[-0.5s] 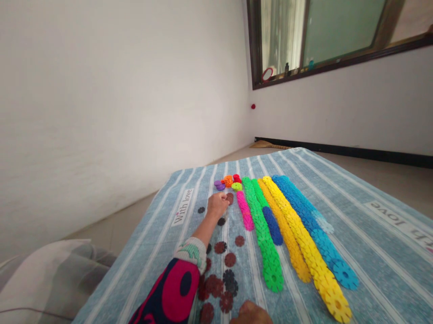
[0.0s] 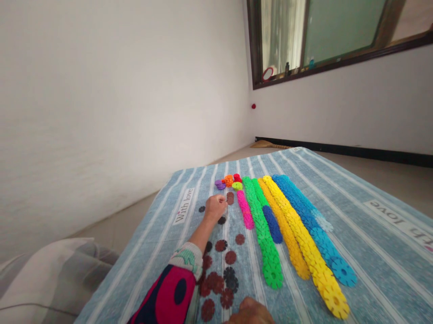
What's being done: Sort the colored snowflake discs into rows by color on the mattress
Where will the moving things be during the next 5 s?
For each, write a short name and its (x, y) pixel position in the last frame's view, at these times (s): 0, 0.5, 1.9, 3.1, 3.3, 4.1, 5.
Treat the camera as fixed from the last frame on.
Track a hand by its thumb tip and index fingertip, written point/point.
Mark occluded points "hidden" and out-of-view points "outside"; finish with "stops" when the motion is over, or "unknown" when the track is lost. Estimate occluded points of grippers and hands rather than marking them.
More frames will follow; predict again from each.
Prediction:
brown snowflake disc: hidden (200, 240) (201, 244) (200, 247) (199, 249) (195, 251) (203, 245)
left hand: (224, 204)/(226, 202) (201, 230)/(204, 232) (202, 248)/(202, 244) (198, 250)/(200, 249) (198, 252)/(197, 252) (197, 253)/(194, 251) (203, 249)/(204, 240)

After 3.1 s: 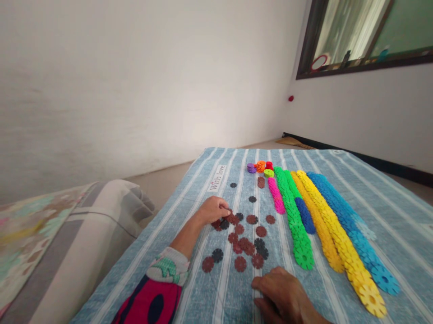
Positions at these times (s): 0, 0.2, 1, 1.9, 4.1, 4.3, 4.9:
brown snowflake disc: (229, 212) (229, 213) (228, 212) (234, 210) hidden (226, 196) (254, 183)
left hand: (228, 213)/(228, 213) (228, 215)/(226, 215) (229, 214)/(226, 212) (234, 213)/(234, 207) unknown
right hand: (259, 297)/(256, 298) (259, 298)/(256, 298) (259, 299)/(257, 299) (260, 296)/(262, 303) (272, 299)/(266, 287) (274, 305)/(270, 300) (251, 320)/(251, 304)

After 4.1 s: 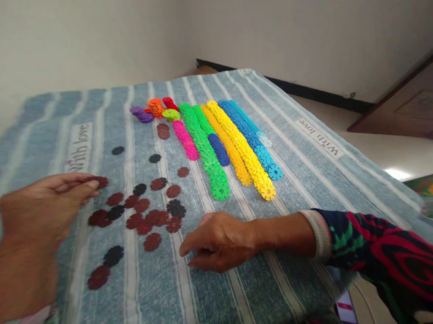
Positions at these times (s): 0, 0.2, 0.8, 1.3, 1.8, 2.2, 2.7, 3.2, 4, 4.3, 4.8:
brown snowflake disc: hidden (92, 186) (137, 145) (154, 138) (155, 140) (155, 141) (159, 146) stops
brown snowflake disc: (99, 218) (99, 218) (99, 218) (99, 218) (99, 218) (99, 218) (99, 218) (99, 218) (99, 218) (99, 229) (101, 235)
right hand: (190, 266)/(183, 259) (192, 271)/(186, 271) (184, 286)/(182, 272) (183, 275)/(183, 276) (181, 279)/(189, 272) (181, 276)/(189, 272) (187, 274)/(187, 269) (197, 269)/(190, 270) (199, 269)/(190, 273) (199, 268)/(192, 273) (198, 271)/(193, 274)

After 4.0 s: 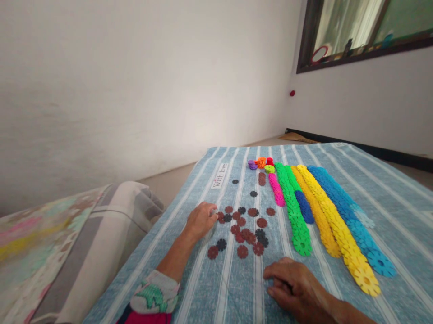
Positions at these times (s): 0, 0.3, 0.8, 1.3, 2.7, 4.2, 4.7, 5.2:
brown snowflake disc: (219, 216) (219, 216) (220, 221) (219, 221) (224, 210) (258, 180) stops
left hand: (215, 216)/(217, 209) (221, 219)/(220, 220) (218, 221)/(217, 217) (218, 222)/(220, 217) (222, 210)/(222, 211) (256, 179)/(260, 179) (254, 179)/(258, 179) (225, 205)/(228, 206)
right hand: (274, 292)/(265, 289) (275, 290)/(267, 290) (274, 292)/(268, 292) (274, 291)/(270, 294) (275, 291)/(268, 291) (252, 284)/(255, 285) (250, 285)/(252, 280) (268, 291)/(258, 284)

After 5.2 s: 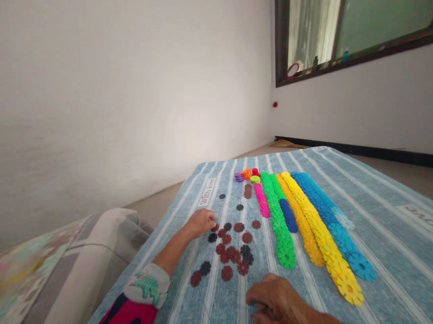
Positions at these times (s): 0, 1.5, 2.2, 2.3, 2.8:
brown snowflake disc: (214, 228) (221, 232) (239, 206) (243, 199) (248, 196)
left hand: (213, 224)/(216, 225) (221, 237)/(220, 234) (237, 208)/(236, 207) (241, 202)/(241, 201) (245, 196)/(247, 195)
right hand: (259, 319)/(248, 313) (262, 320)/(255, 320) (251, 322)/(245, 310) (247, 320)/(245, 311) (243, 317)/(244, 314)

